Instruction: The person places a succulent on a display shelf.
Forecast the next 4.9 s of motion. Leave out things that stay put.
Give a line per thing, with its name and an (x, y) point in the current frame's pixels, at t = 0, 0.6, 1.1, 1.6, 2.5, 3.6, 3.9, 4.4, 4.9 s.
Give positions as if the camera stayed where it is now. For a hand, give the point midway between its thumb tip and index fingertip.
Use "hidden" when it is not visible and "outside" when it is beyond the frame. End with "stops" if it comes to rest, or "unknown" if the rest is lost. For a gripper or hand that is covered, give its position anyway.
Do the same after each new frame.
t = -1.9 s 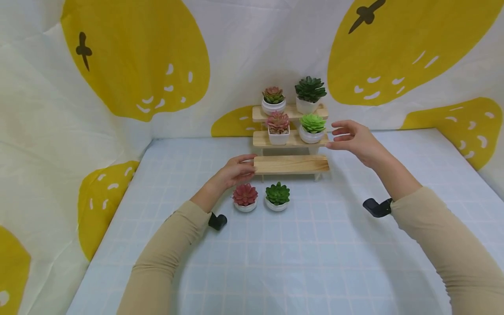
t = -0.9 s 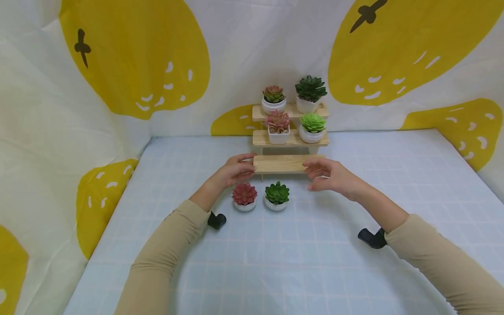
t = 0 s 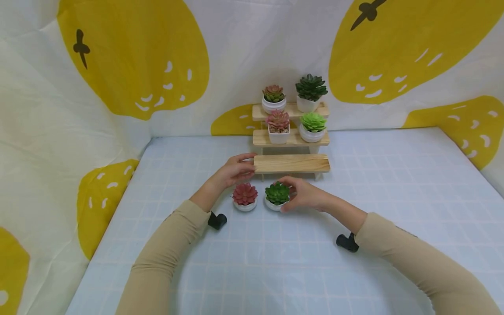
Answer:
small green succulent in round white pot: (276, 196) (275, 197) (276, 191) (277, 177) (276, 158) stops
right hand: (277, 198) (274, 199) (275, 192) (277, 178) (277, 158) (284, 157) (289, 159) (294, 168) (280, 181)

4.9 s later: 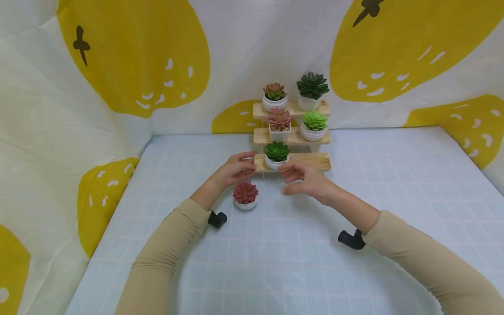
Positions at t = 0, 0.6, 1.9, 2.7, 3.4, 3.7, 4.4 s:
red succulent in round white pot: (246, 195) (246, 195) (245, 196) (252, 194) (271, 192) (276, 191) (294, 183)
right hand: (281, 180) (257, 192) (244, 197) (251, 195) (269, 193) (275, 191) (294, 185)

